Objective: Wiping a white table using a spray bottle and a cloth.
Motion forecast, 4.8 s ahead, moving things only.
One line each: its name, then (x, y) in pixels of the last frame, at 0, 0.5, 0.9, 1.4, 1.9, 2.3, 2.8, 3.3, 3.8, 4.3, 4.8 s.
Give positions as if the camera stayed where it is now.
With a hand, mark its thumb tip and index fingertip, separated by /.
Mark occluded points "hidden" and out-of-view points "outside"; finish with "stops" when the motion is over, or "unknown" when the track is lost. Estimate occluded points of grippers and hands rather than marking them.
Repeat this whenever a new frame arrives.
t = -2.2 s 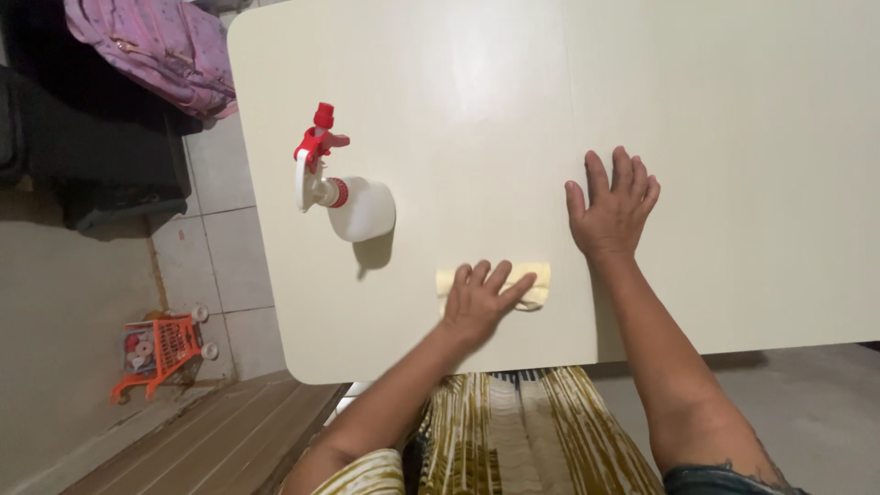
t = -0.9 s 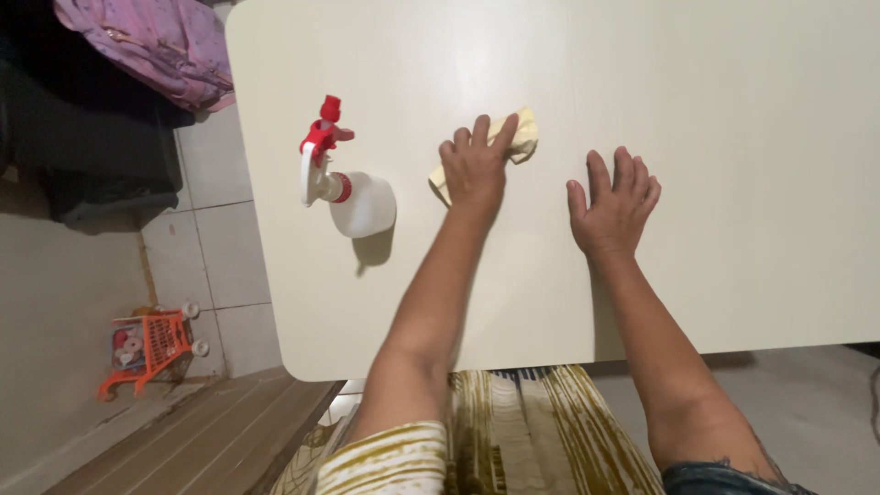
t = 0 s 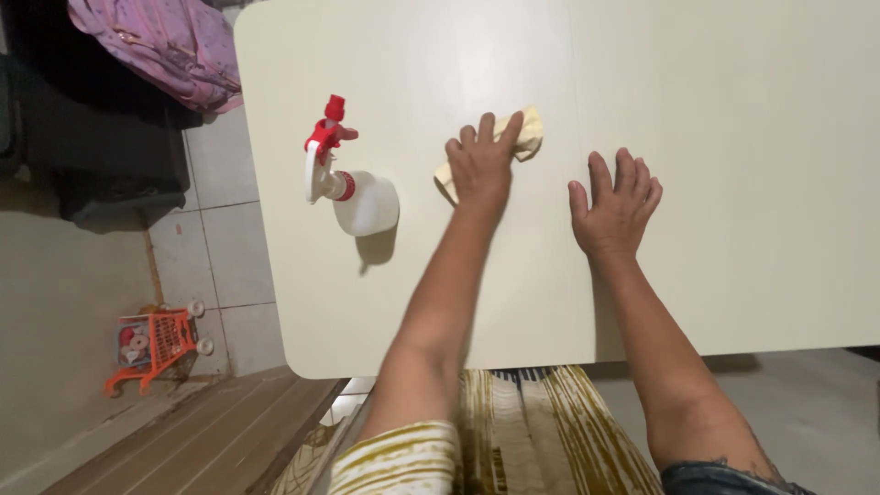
pale yellow cloth: (490, 154) (501, 295) (494, 155) (504, 291) (488, 137) (505, 287) (489, 140) (508, 291) (500, 145) (513, 292) (496, 146)
left hand: (502, 153)/(523, 116) (512, 302)/(542, 283) (510, 156)/(531, 122) (511, 296)/(541, 278) (495, 140)/(517, 103) (512, 294)/(542, 275) (500, 135)/(519, 101) (518, 297)/(548, 279) (510, 141)/(527, 110) (517, 294)/(550, 278) (509, 149)/(530, 116)

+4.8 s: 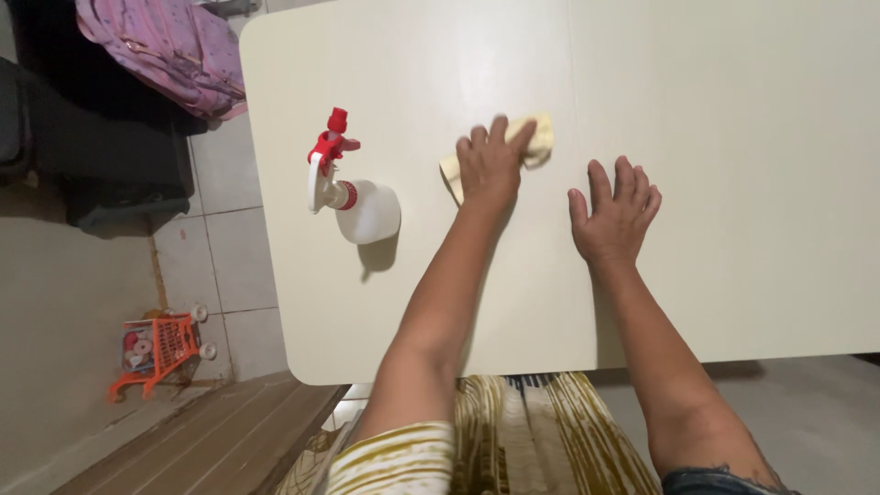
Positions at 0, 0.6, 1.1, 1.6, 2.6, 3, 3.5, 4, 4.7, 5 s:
pale yellow cloth: (498, 154) (508, 271) (494, 208) (503, 264) (461, 284) (472, 224) (447, 341) (456, 224) (458, 205) (468, 214)
left hand: (510, 157)/(531, 124) (521, 277)/(547, 254) (513, 215)/(530, 184) (511, 269)/(543, 249) (478, 290)/(495, 267) (490, 223)/(500, 194) (467, 343)/(480, 321) (476, 222)/(482, 192) (471, 203)/(487, 174) (488, 218)/(499, 189)
right hand: (573, 193)/(593, 165) (574, 193)/(596, 166) (574, 195)/(595, 167) (573, 194)/(595, 167) (576, 194)/(597, 167) (576, 196)/(596, 167) (548, 247)/(573, 212) stops

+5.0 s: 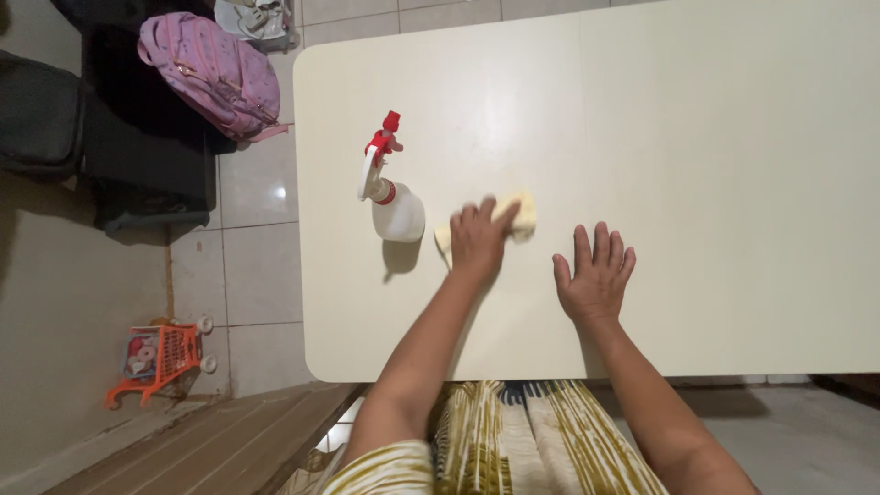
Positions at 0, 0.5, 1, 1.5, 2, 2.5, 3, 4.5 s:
pale yellow cloth: (487, 226) (493, 251) (503, 262) (498, 193) (505, 295) (494, 187) (500, 303) (533, 288)
left hand: (504, 230)/(517, 204) (506, 253)/(529, 231) (523, 268)/(539, 244) (517, 191)/(528, 164) (520, 300)/(536, 276) (508, 186)/(519, 159) (514, 309)/(539, 293) (495, 253)/(478, 226)
right hand: (557, 259)/(581, 229) (556, 258)/(581, 228) (559, 259)/(582, 230) (557, 261)/(581, 230) (558, 258)/(581, 230) (558, 259)/(581, 230) (556, 259)/(580, 230) (521, 311)/(534, 272)

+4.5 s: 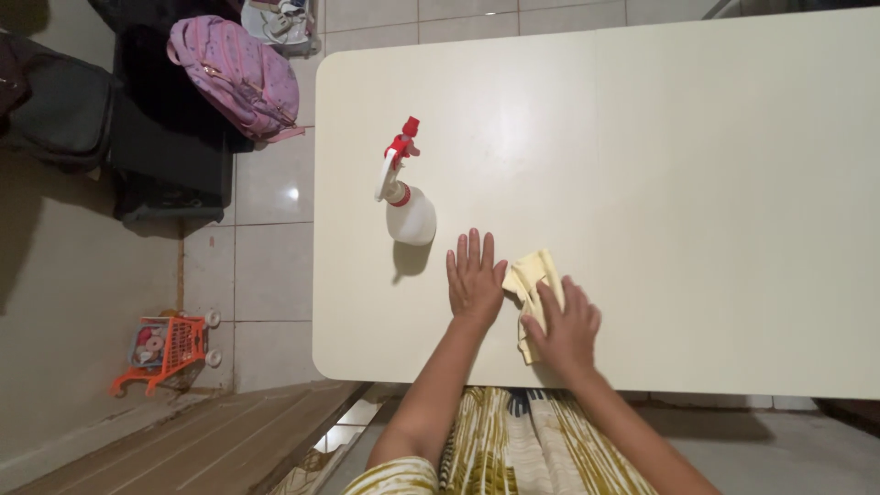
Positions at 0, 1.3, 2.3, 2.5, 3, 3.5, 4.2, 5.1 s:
pale yellow cloth: (538, 298) (550, 188) (545, 189) (548, 143) (547, 304) (545, 153) (542, 210) (541, 253)
right hand: (525, 321)/(540, 283) (564, 207)/(557, 179) (561, 210)/(556, 182) (556, 171)/(555, 141) (557, 327)/(555, 300) (552, 182)/(553, 153) (554, 234)/(549, 205) (554, 278)/(550, 248)

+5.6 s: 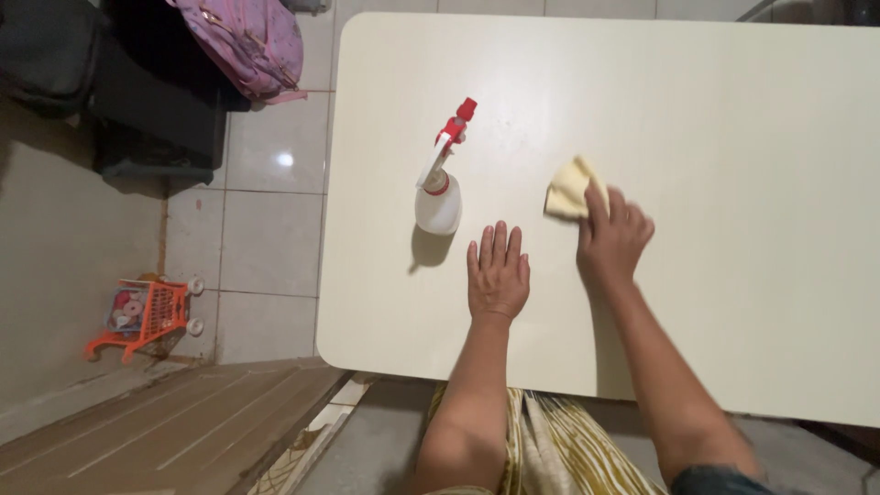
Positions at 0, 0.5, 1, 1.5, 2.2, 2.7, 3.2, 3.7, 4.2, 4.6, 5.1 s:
pale yellow cloth: (577, 193) (579, 234) (584, 199) (576, 246) (578, 286) (592, 165) (580, 283) (592, 179) (580, 262) (577, 238) (583, 194)
right hand: (584, 221)/(590, 190) (587, 261)/(591, 232) (590, 226)/(597, 196) (586, 274)/(588, 244) (587, 316)/(590, 286) (599, 193)/(605, 162) (587, 311)/(591, 283) (599, 206)/(604, 177) (588, 290)/(594, 262) (586, 265)/(590, 234) (589, 223)/(598, 192)

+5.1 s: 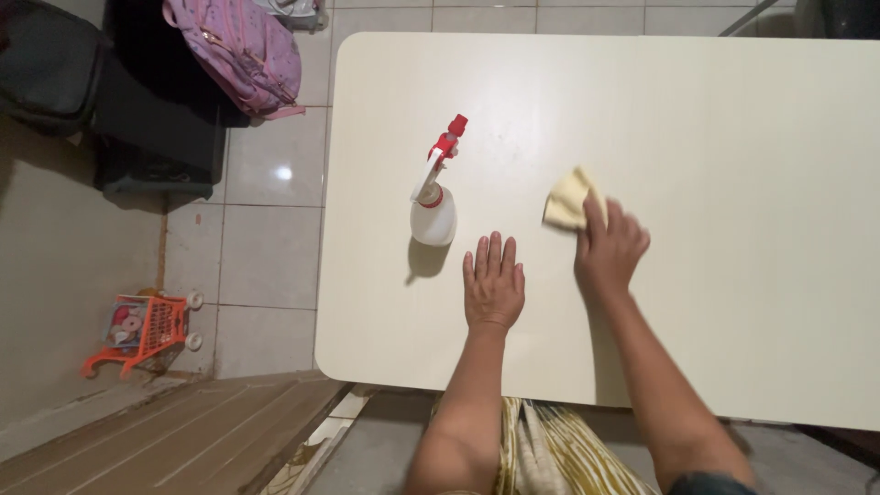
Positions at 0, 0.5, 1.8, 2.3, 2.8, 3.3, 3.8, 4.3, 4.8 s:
pale yellow cloth: (575, 203) (572, 260) (583, 171) (570, 292) (573, 186) (571, 254) (576, 222) (576, 235) (577, 235)
right hand: (581, 231)/(589, 202) (582, 288)/(584, 259) (588, 197)/(591, 168) (578, 320)/(582, 294) (581, 212)/(584, 184) (580, 281)/(583, 255) (585, 248)/(588, 219) (585, 263)/(589, 237) (586, 262)/(589, 235)

